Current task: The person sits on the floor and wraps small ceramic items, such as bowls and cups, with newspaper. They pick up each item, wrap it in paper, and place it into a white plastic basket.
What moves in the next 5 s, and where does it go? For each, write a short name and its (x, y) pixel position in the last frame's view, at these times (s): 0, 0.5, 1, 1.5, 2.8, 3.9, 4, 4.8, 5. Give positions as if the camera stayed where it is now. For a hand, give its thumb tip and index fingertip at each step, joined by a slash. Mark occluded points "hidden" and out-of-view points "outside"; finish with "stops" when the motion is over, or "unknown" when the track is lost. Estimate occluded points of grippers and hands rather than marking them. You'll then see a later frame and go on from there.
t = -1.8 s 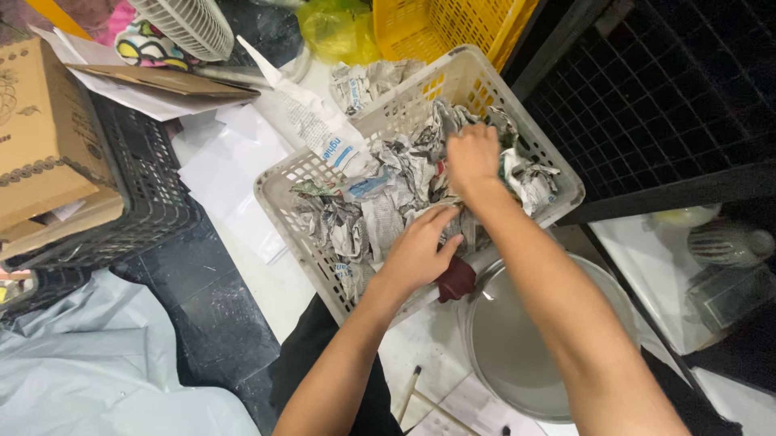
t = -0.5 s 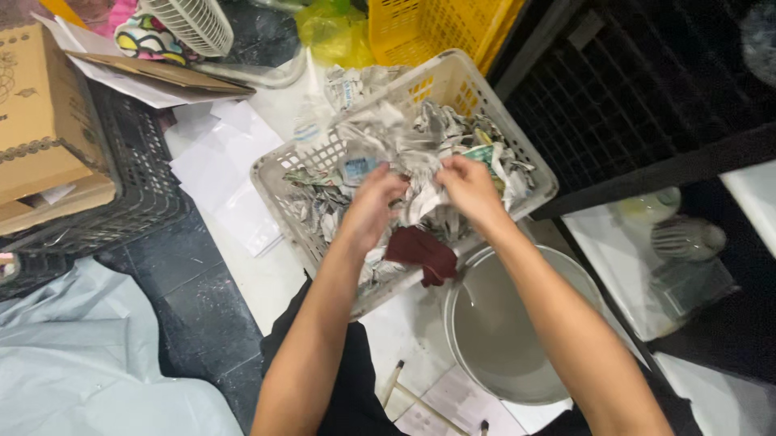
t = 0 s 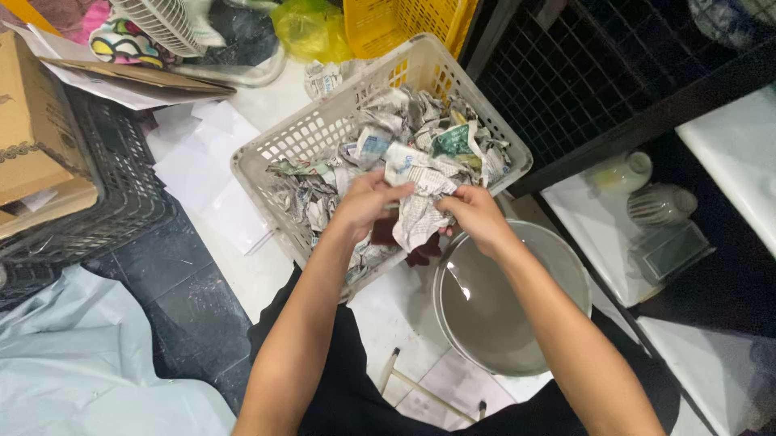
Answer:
newspaper sheet with blue headline: (418, 194) (456, 230) (494, 295) (519, 307) (535, 319) (551, 312) (562, 316) (735, 406) (759, 435)
left hand: (411, 186)/(410, 175) (428, 192)/(431, 187) (500, 285)/(487, 278) (495, 320)/(508, 301) (520, 369)/(518, 279) (535, 363)/(548, 315) (543, 369)/(556, 326) outside/(767, 413) outside
right hand: (437, 201)/(435, 205) (491, 276)/(490, 264) (498, 316)/(502, 289) (575, 332)/(568, 323) (587, 322)/(558, 308) (561, 358)/(570, 328) (573, 362)/(578, 335) outside/(708, 429) outside

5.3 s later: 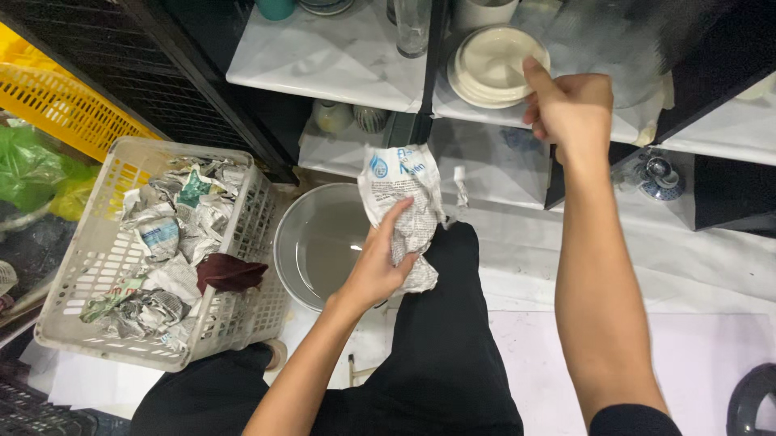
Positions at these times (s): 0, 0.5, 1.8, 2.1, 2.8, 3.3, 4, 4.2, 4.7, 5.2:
newspaper sheet with blue headline: (403, 208) (414, 206) (289, 337) (282, 330) (279, 306) (270, 318) (275, 337) (278, 330) (280, 326) (282, 292)
small cream ceramic dish: (503, 58) (517, 50) (285, 288) (277, 286) (269, 282) (276, 289) (288, 294) (293, 291) (300, 271) (293, 285)
left hand: (416, 257)/(409, 199) (407, 239)/(415, 208) (263, 293)/(266, 272) (255, 292)/(253, 268) (250, 288)/(243, 267) (255, 291)/(240, 264) (273, 295)/(253, 268) (270, 288)/(273, 271) (264, 319)/(271, 273) (284, 324)/(264, 267)
right hand: (531, 57)/(533, 102) (547, 68)/(537, 86) (288, 278)/(299, 264) (288, 284)/(288, 243) (302, 241)/(294, 247) (291, 266)/(301, 254) (283, 288)/(274, 264) (286, 280)/(276, 263) (293, 263)/(289, 238) (288, 274)/(281, 255)

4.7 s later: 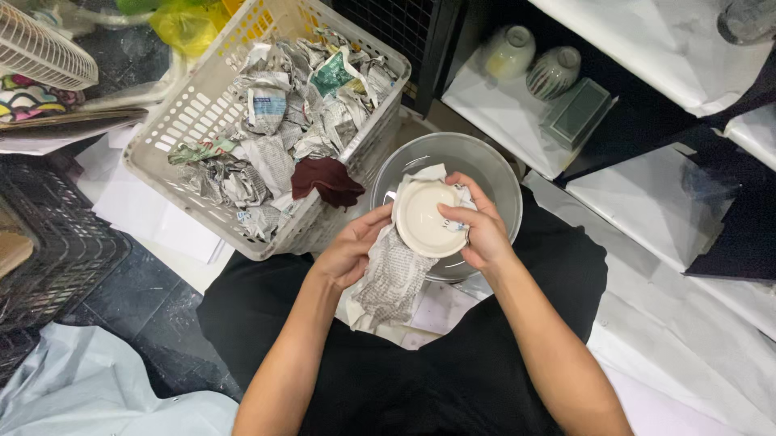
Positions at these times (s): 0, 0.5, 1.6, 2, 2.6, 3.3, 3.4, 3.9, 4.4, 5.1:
newspaper sheet with blue headline: (398, 266) (415, 234) (402, 218) (401, 227) (405, 225) (388, 209) (393, 211) (400, 223) (399, 222) (393, 226)
small cream ceramic dish: (432, 218) (420, 230) hidden hidden hidden hidden hidden hidden hidden hidden
left hand: (385, 252)/(402, 206) (410, 270)/(401, 198) (388, 216)/(385, 195) (399, 234)/(380, 191) (395, 229)/(401, 223) (372, 213)/(368, 188) (377, 216)/(372, 191) (393, 225)/(396, 199) (393, 215)/(381, 181) (384, 225)/(377, 189)
right hand: (441, 210)/(446, 180) (430, 219)/(429, 194) (414, 215)/(419, 184) (423, 212)/(414, 193) (419, 207)/(414, 197) (411, 246)/(416, 197) (404, 233)/(411, 194) (417, 224)/(404, 212) (414, 222)/(416, 192) (392, 241)/(395, 218)

